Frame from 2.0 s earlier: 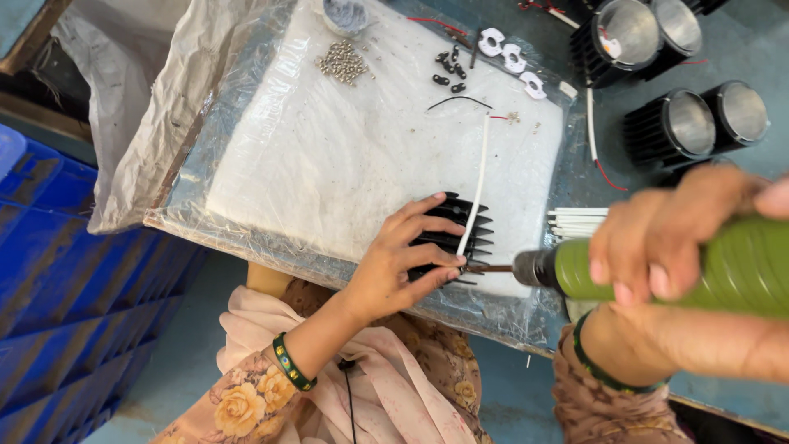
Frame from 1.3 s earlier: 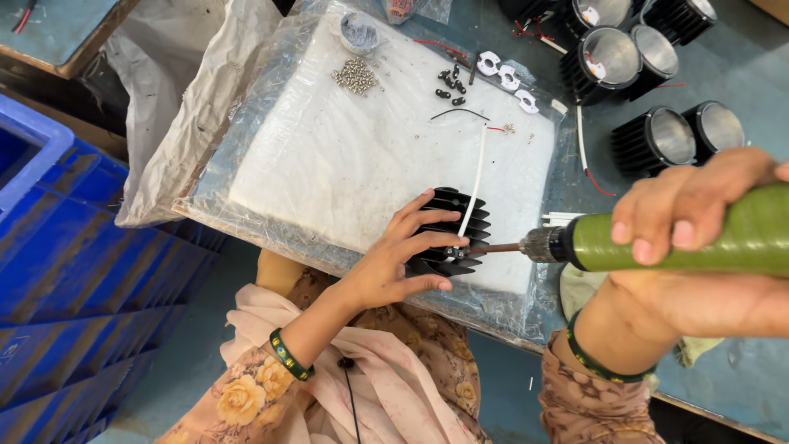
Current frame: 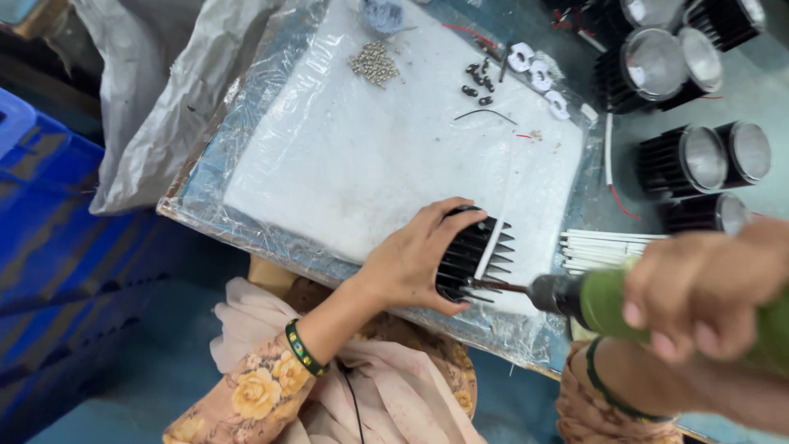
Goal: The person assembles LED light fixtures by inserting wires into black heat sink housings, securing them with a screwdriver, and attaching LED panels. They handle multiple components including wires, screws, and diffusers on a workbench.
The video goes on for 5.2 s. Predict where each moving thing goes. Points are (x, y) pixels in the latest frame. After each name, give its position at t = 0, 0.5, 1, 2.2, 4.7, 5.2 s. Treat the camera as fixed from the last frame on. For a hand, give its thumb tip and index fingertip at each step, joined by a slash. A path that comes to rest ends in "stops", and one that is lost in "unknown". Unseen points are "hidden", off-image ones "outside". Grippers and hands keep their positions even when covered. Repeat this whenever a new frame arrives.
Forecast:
green electric screwdriver: (641, 303) (629, 323) (585, 328) (681, 310) (566, 292) (752, 269)
left hand: (467, 307)/(482, 214) (466, 308)/(482, 216) (466, 317)/(480, 219) (462, 298)/(474, 204) (467, 320)/(479, 218) (471, 280)/(476, 183)
right hand: (780, 380)/(766, 344) (709, 393)/(740, 396) (748, 392)/(752, 383) outside/(776, 337) outside/(739, 324) outside

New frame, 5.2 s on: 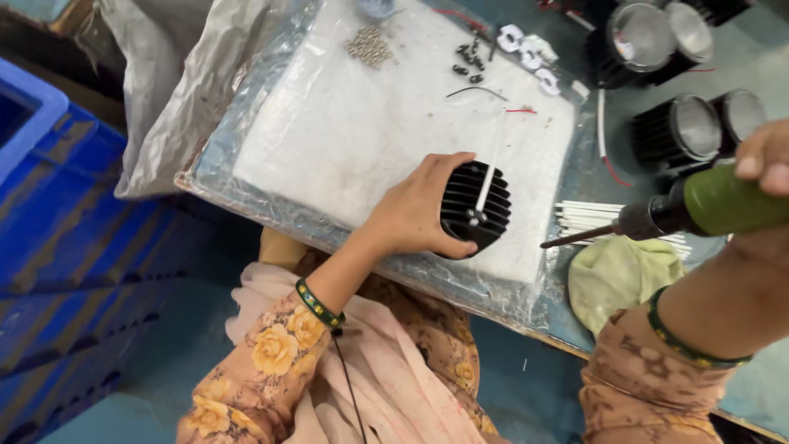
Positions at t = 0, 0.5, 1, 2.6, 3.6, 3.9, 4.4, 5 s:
black heat sink housing with white wire: (475, 206) (494, 240) (567, 225) outside stops
green electric screwdriver: (721, 201) outside stops
round black LED panel: hidden outside outside outside outside outside (423, 176) (429, 219)
white round diffuser: hidden outside outside outside hidden hidden (410, 171) (412, 211)
left hand: (468, 249)/(469, 156) (459, 276)/(454, 175) (471, 283)/(474, 204) (443, 245)/(440, 214) outside outside (421, 230)/(429, 206) (403, 162)/(374, 141)
right hand: outside (642, 216)/(638, 173) (568, 234)/(572, 215) (536, 33)/(556, 9) (490, 215)/(505, 198) (481, 221)/(497, 206) (522, 230)/(514, 208) (468, 186)/(479, 172)

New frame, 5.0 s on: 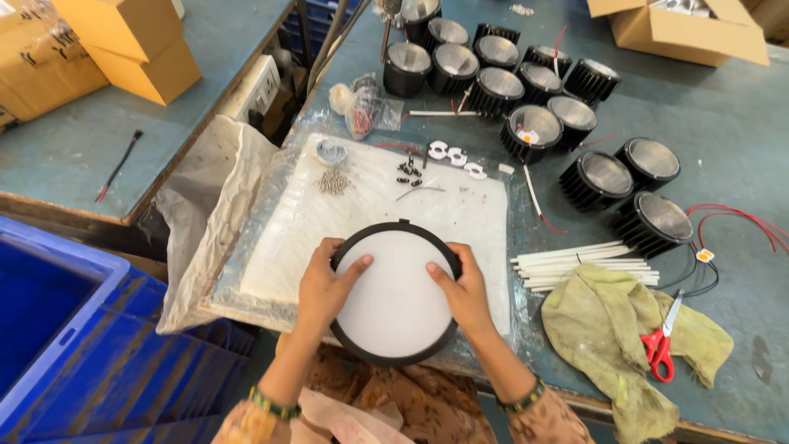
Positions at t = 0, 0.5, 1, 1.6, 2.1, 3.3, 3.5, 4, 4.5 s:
green electric screwdriver: (556, 39) (556, 39) (556, 39) (610, 99) (660, 242) (660, 255) (668, 183) (549, 82) (412, 46)
round black LED panel: (394, 294) (408, 252) (427, 252) (426, 279) (425, 290) (424, 288) (424, 285) (390, 250) (395, 240)
white round diffuser: (394, 295) (409, 264) (438, 263) hidden hidden hidden hidden (397, 259) (393, 244)
left hand: (370, 255)/(348, 245) (394, 259)/(369, 222) (426, 245)/(417, 231) (429, 240)/(409, 265) (467, 258)/(442, 276) (467, 253)/(440, 273) (463, 252)/(437, 270) (384, 238)/(371, 210) (301, 250)/(288, 216)
right hand: (429, 263)/(440, 250) (445, 252)/(462, 235) (489, 209)/(534, 161) (747, 7)/(649, 31) outside/(729, 202) (785, 250)/(784, 264) outside/(746, 139) (559, 122)/(573, 94) (438, 254)/(453, 210)

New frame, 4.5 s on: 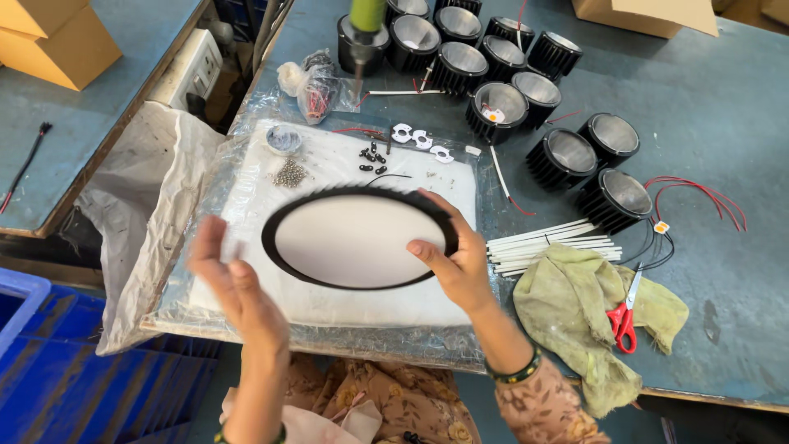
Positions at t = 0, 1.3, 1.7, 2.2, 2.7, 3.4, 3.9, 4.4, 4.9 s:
green electric screwdriver: (365, 17) (514, 16) (640, 193) (612, 217) (606, 241) (546, 56) (512, 47) (480, 38) (450, 31)
round black LED panel: (360, 237) (388, 274) (391, 273) (390, 275) (391, 267) (397, 237) (387, 234) (325, 234) (327, 247)
white round diffuser: (359, 241) hidden hidden hidden hidden (405, 247) (401, 238) (363, 310) (417, 291)
left hand: (253, 259)/(236, 218) (414, 236)/(385, 260) (422, 232)/(394, 256) (429, 232)/(397, 259) (435, 226)/(402, 253) (408, 220)/(396, 213) (385, 225)/(382, 204) (295, 201)/(300, 182) (255, 214)/(279, 210)
right hand: (407, 248)/(421, 200) outside outside/(757, 102) (717, 175)/(700, 145) (687, 226)/(698, 160) (505, 88)/(520, 63) (425, 245)/(437, 232) (423, 307)/(433, 292) (509, 305)/(505, 304)

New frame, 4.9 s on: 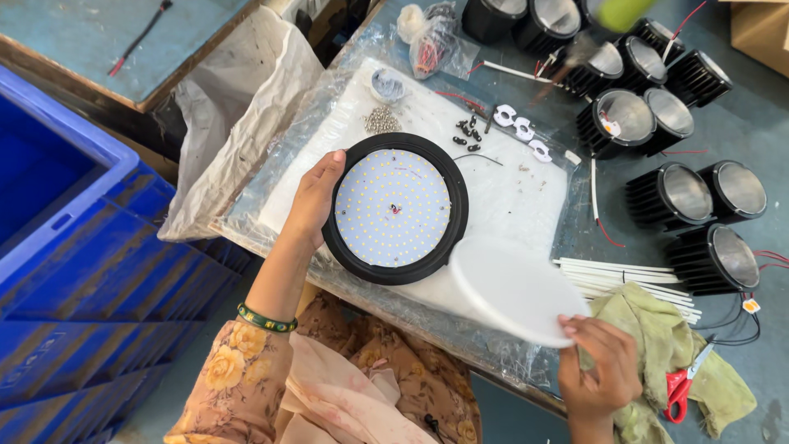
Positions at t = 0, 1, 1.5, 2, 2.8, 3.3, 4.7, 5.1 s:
round black LED panel: (394, 208) (390, 208) (387, 207) (385, 206) (390, 207) (388, 203) (415, 273) outside
white round diffuser: (518, 291) (504, 253) stops
left hand: (338, 153)/(359, 156) (336, 175)/(351, 172) (340, 179)/(352, 172) (344, 182)/(353, 170) (348, 187)/(354, 169) (356, 187)/(357, 167) (266, 176)/(297, 166) unknown
right hand: (566, 331)/(565, 328) (505, 322)/(511, 309) (506, 320)/(513, 309) (507, 319)/(514, 310) (483, 294)/(496, 285) (426, 215)/(476, 160) (489, 263)/(485, 254) outside

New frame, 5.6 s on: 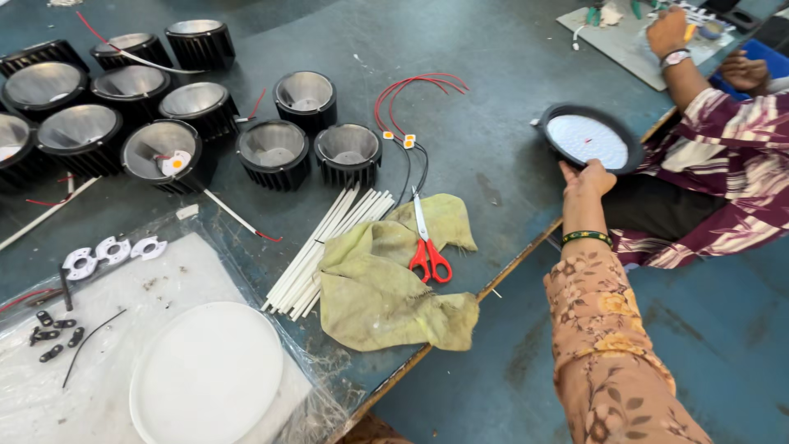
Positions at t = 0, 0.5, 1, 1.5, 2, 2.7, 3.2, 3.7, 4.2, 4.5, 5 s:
round black LED panel: (589, 139) (572, 128) (567, 129) (567, 129) (567, 129) (567, 129) (567, 129) (567, 129) hidden hidden hidden
white round diffuser: (206, 376) (206, 376) (211, 375) (208, 362) (415, 188) (472, 181) stops
black heat sink housing: (348, 154) (348, 154) (348, 154) (348, 154) (348, 154) (348, 154) (348, 154) (352, 131) (219, 315) (163, 400) outside
right hand: (591, 150)/(600, 148) (556, 146)/(577, 138) (295, 398)/(281, 381) (287, 386)/(295, 382) (434, 233)/(437, 229) (508, 185)/(549, 153) (415, 196)/(428, 161) (355, 170)/(373, 154) (281, 327)/(280, 306) (221, 416)/(217, 381) outside/(223, 367)

